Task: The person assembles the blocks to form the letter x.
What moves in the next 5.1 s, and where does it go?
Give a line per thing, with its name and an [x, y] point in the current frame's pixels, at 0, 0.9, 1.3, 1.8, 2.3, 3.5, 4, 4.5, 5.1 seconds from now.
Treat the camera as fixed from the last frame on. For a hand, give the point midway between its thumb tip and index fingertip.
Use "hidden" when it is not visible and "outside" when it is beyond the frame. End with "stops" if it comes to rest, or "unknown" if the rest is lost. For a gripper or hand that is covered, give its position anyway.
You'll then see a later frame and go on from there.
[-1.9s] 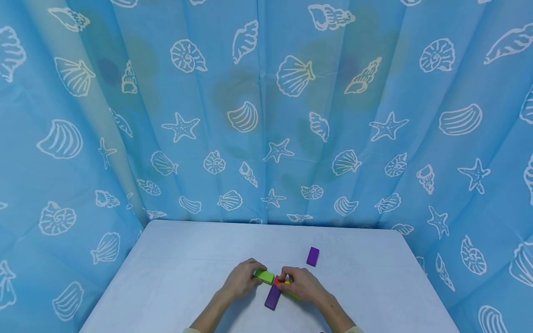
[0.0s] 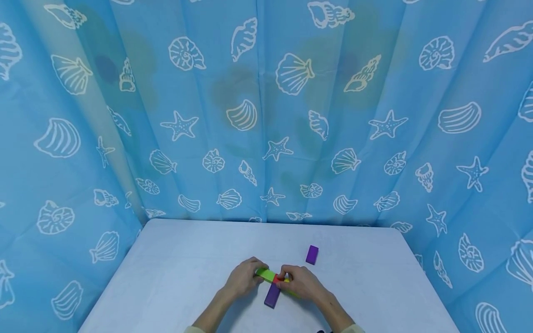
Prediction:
left hand: [270, 269] [277, 275] stops
right hand: [281, 278] [281, 278] [281, 278] [283, 279] [283, 279] [285, 271] [294, 262] [304, 256] [313, 251]

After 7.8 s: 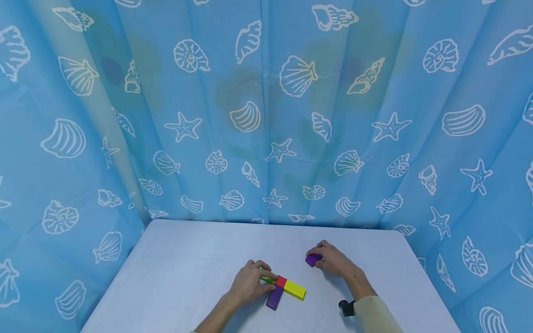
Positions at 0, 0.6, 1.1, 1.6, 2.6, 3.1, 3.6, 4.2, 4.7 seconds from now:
purple rectangular block: [313, 259] [313, 259] [312, 260] [310, 261] [309, 261] [308, 263] [307, 264] [304, 266] [301, 267]
right hand: [313, 257] [313, 257] [312, 256] [311, 257] [309, 258] [308, 260] [307, 261] [304, 263] [302, 264]

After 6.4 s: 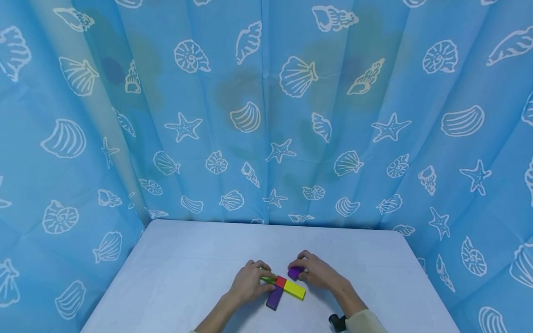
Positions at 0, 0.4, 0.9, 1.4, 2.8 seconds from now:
purple rectangular block: [296, 272] [293, 272] [290, 273] [289, 273] [285, 273]

